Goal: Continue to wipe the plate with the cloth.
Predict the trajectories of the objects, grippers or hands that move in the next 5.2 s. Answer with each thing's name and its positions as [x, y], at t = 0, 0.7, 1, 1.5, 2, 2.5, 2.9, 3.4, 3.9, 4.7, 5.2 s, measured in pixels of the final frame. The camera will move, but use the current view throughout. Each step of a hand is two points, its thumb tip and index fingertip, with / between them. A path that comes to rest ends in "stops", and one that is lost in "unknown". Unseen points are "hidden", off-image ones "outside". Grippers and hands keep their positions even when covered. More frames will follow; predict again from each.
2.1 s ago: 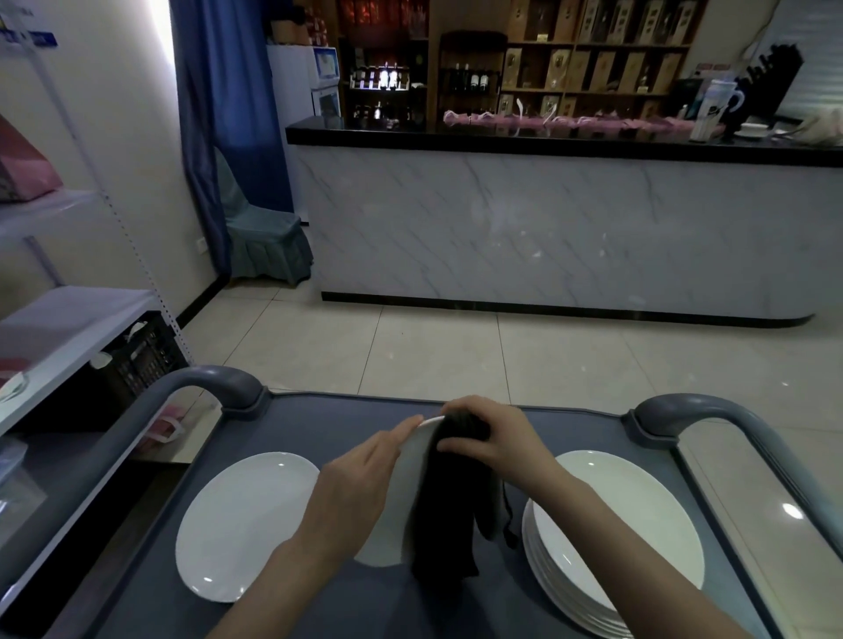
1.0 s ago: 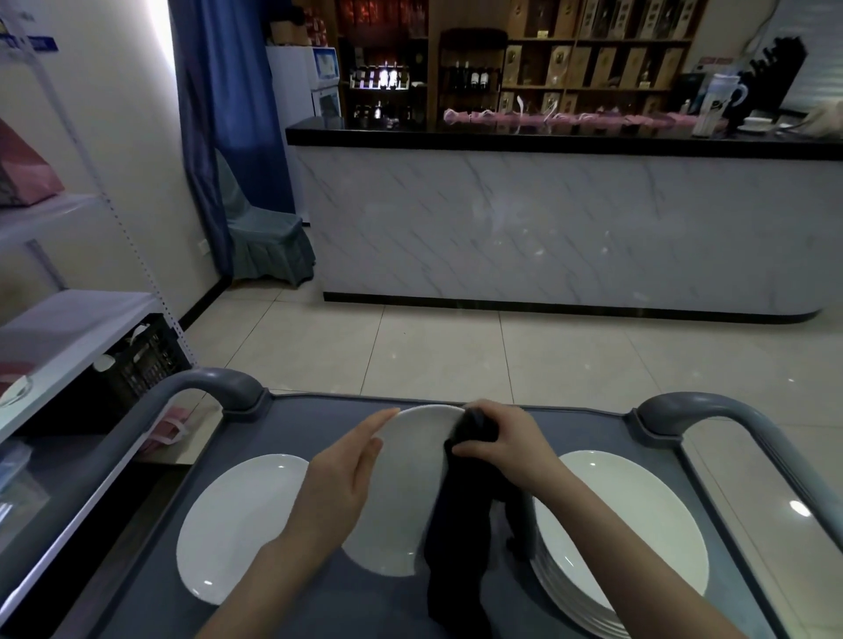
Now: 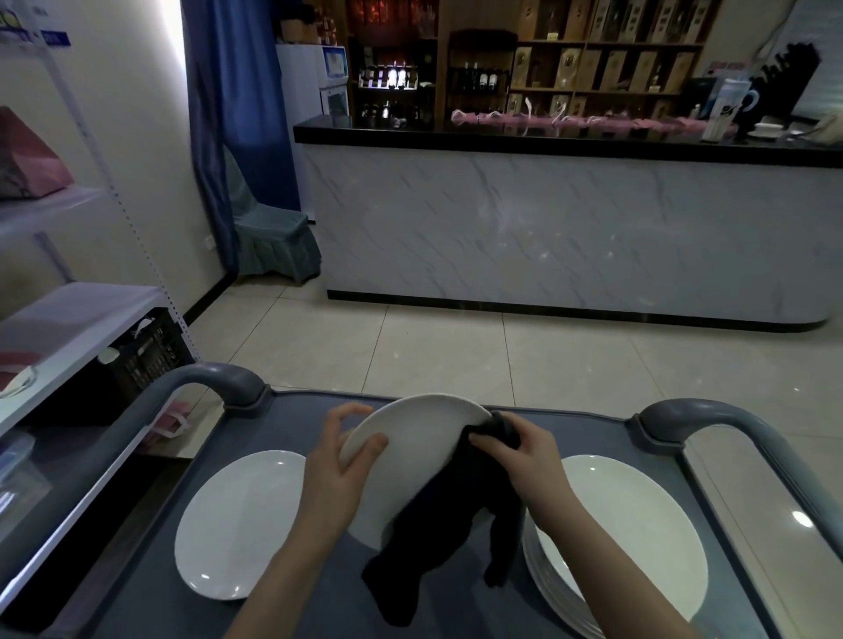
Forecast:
white plate: [423, 473] [418, 485] [407, 494] [420, 455] [415, 462] [402, 484] [423, 447] [409, 484] [404, 501] [409, 485] [414, 471]
dark purple cloth: [448, 511] [451, 531] [453, 517] [448, 504] [447, 511] [453, 505] [427, 519] [458, 501] [446, 531] [467, 499] [451, 529]
left hand: [382, 440]/[373, 414] [387, 436]/[390, 429] [414, 440]/[418, 436] [380, 422]/[382, 410] [371, 424]/[379, 409] [407, 440]/[412, 432] [379, 432]/[373, 411] [397, 448]/[410, 432] [395, 461]/[409, 450] [405, 453]/[402, 452] [380, 440]/[383, 428]
right hand: [472, 437]/[475, 432] [467, 456]/[475, 453] [436, 444]/[437, 427] [469, 423]/[478, 421] [465, 435]/[466, 425] [436, 437]/[435, 421] [476, 435]/[476, 433] [440, 437]/[438, 421] [447, 462]/[447, 450] [435, 435]/[432, 420] [469, 456]/[472, 447]

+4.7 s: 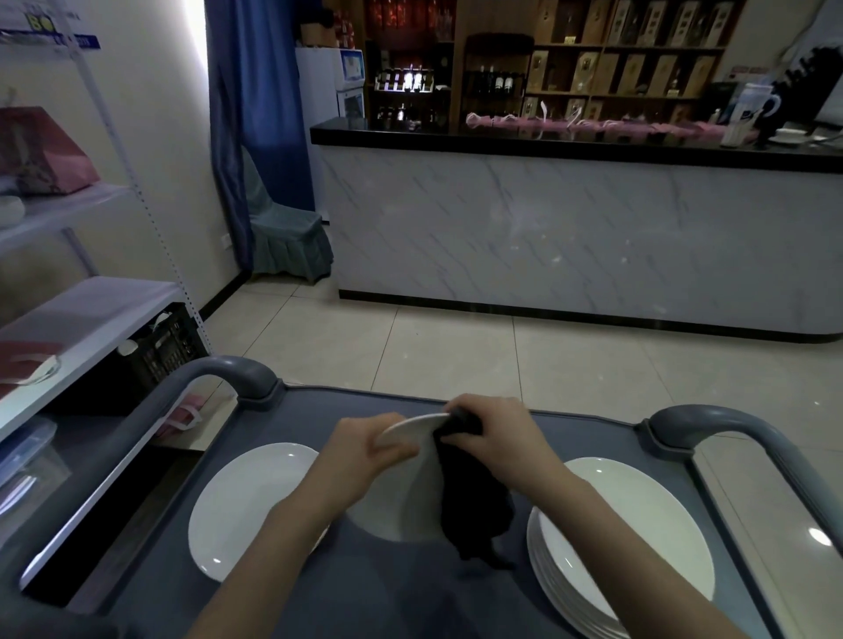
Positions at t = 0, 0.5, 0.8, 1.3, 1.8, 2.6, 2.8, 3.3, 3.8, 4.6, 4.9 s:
white plate: [416, 478] [421, 465] [412, 483] [427, 463] [421, 457] [406, 479] [408, 469] [399, 458] [401, 480] [410, 455] [419, 447]
dark purple cloth: [473, 494] [456, 523] [461, 505] [452, 515] [455, 496] [450, 503] [452, 525] [436, 508] [433, 542] [414, 524] [425, 513]
left hand: [413, 447]/[411, 445] [389, 434]/[392, 422] [419, 446]/[420, 443] [387, 442]/[390, 430] [388, 431]/[393, 422] [380, 443]/[389, 437] [365, 439]/[374, 433] [361, 430]/[355, 406] [399, 460]/[387, 447] [385, 467]/[383, 421] [370, 448]/[372, 413]
right hand: [443, 430]/[440, 415] [475, 452]/[479, 444] [436, 434]/[433, 420] [476, 434]/[478, 424] [468, 423]/[467, 409] [439, 437]/[440, 424] [463, 458]/[465, 455] [448, 447]/[439, 426] [432, 494]/[418, 475] [423, 426]/[430, 408] [397, 527]/[392, 492]

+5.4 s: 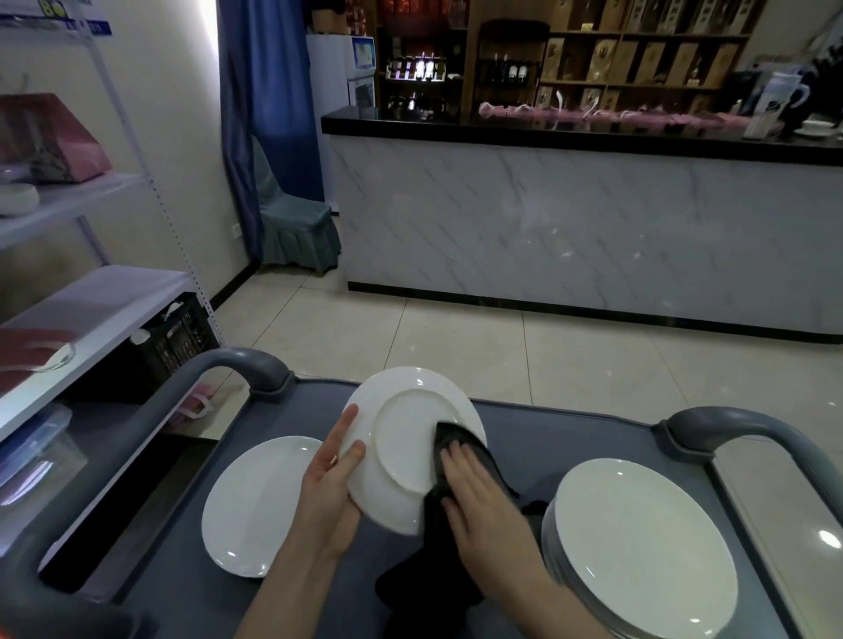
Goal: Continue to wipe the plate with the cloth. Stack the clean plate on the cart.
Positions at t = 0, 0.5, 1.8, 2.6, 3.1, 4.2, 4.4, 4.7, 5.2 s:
white plate: [415, 448] [428, 449] [408, 445] [404, 451] [357, 426] [271, 498] [270, 501] [276, 498] [276, 499]
dark purple cloth: [445, 540] [438, 511] [415, 529] [440, 557] stops
left hand: [366, 443]/[365, 409] [389, 445]/[394, 407] [358, 445]/[362, 412] [370, 436]/[366, 404] [309, 399]/[310, 388] [199, 530]/[207, 496] [195, 530]/[203, 493] [202, 520]/[203, 488] [255, 472]/[261, 451]
right hand: [440, 497]/[440, 443] [411, 428]/[420, 376] [387, 518]/[379, 462] [414, 519]/[416, 463] [396, 443]/[378, 412] [334, 483]/[310, 461] [337, 490]/[316, 472] [343, 491]/[322, 474] [371, 466]/[373, 449]

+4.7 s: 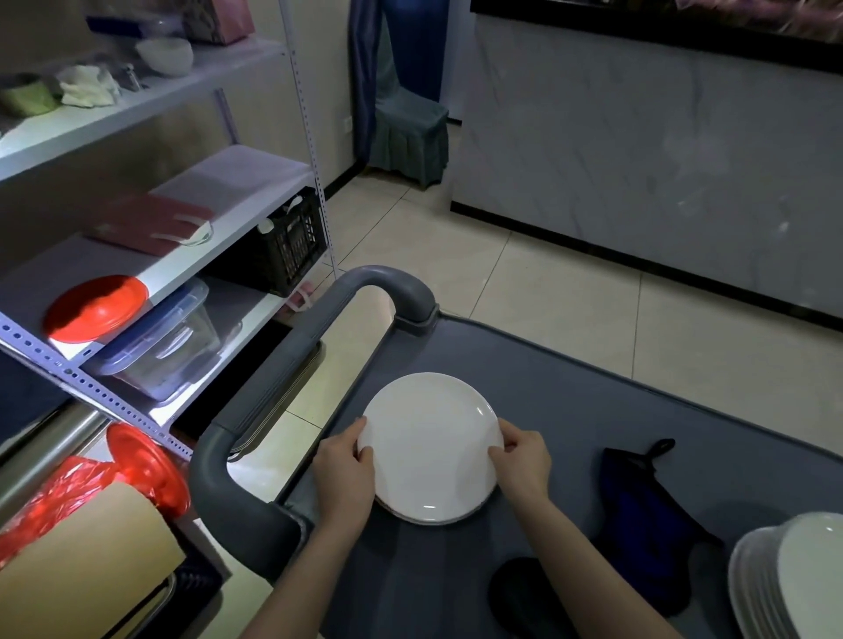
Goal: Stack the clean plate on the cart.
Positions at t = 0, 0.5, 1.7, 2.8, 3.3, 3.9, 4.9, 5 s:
dark purple cloth: [630, 543] [630, 543] [630, 543] [630, 543] [577, 597] [601, 521] [655, 509] [655, 496]
white plate: [817, 580] [817, 580] [766, 577] [654, 505] [641, 500] [643, 500] [625, 521] [639, 502]
left hand: [361, 449]/[359, 415] [425, 421]/[431, 399] [783, 599]/[788, 570] [619, 556]/[634, 530] [559, 595]/[578, 559] [609, 418]/[612, 428] [783, 561]/[796, 497] [772, 533]/[779, 467]
right hand: [502, 458]/[478, 433] [542, 443]/[542, 422] outside outside [829, 551]/[809, 522] [841, 548]/[817, 514] [835, 551]/[802, 521] outside/[834, 521]

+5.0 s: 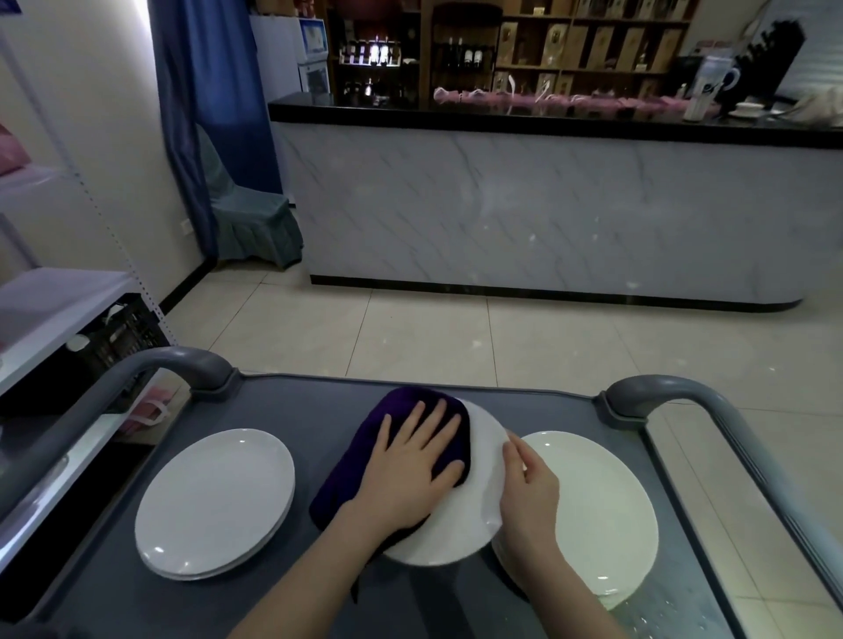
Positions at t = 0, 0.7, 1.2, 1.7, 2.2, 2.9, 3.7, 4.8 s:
dark purple cloth: [382, 464] [369, 459] [388, 470] [371, 474] [367, 461] [376, 497] [376, 505] [357, 506]
white plate: [435, 482] [438, 467] [438, 462] [446, 465] [422, 505] [452, 483] [442, 463] [444, 494]
left hand: [455, 458]/[455, 408] [458, 446]/[461, 397] [475, 482]/[482, 434] [424, 469]/[425, 421] [444, 440]/[444, 387] [399, 417]/[389, 433] [378, 428]/[380, 442] [408, 413]/[393, 427]
right hand: [510, 447]/[496, 434] [514, 433]/[501, 417] [506, 430]/[492, 415] [522, 423]/[507, 408] [482, 439]/[464, 418] [487, 400]/[472, 407] [510, 406]/[492, 408] [467, 407]/[462, 428]

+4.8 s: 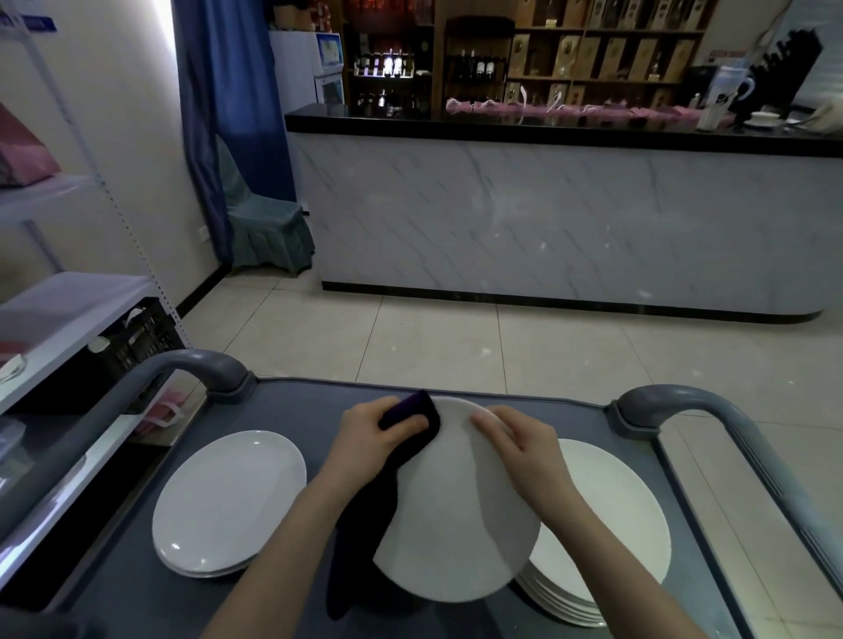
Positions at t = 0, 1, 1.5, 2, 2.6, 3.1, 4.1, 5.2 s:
dark purple cloth: [369, 507] [383, 504] [382, 515] [366, 518] [370, 515] [387, 525] [365, 486] [376, 528]
white plate: [454, 498] [455, 474] [447, 467] [458, 512] [462, 511] [431, 460] [449, 501] [439, 471]
left hand: [420, 417]/[404, 431] [402, 421]/[393, 433] [389, 430]/[388, 444] [422, 434]/[410, 444] [435, 435]/[422, 441] [369, 439]/[373, 456] [441, 427]/[430, 423] [371, 447]/[377, 458]
right hand: [478, 412]/[473, 432] [497, 406]/[507, 443] [511, 425]/[509, 467] [455, 420]/[467, 442] [447, 415]/[463, 440] [497, 423]/[485, 444] [455, 411]/[466, 433] [473, 388]/[480, 421]

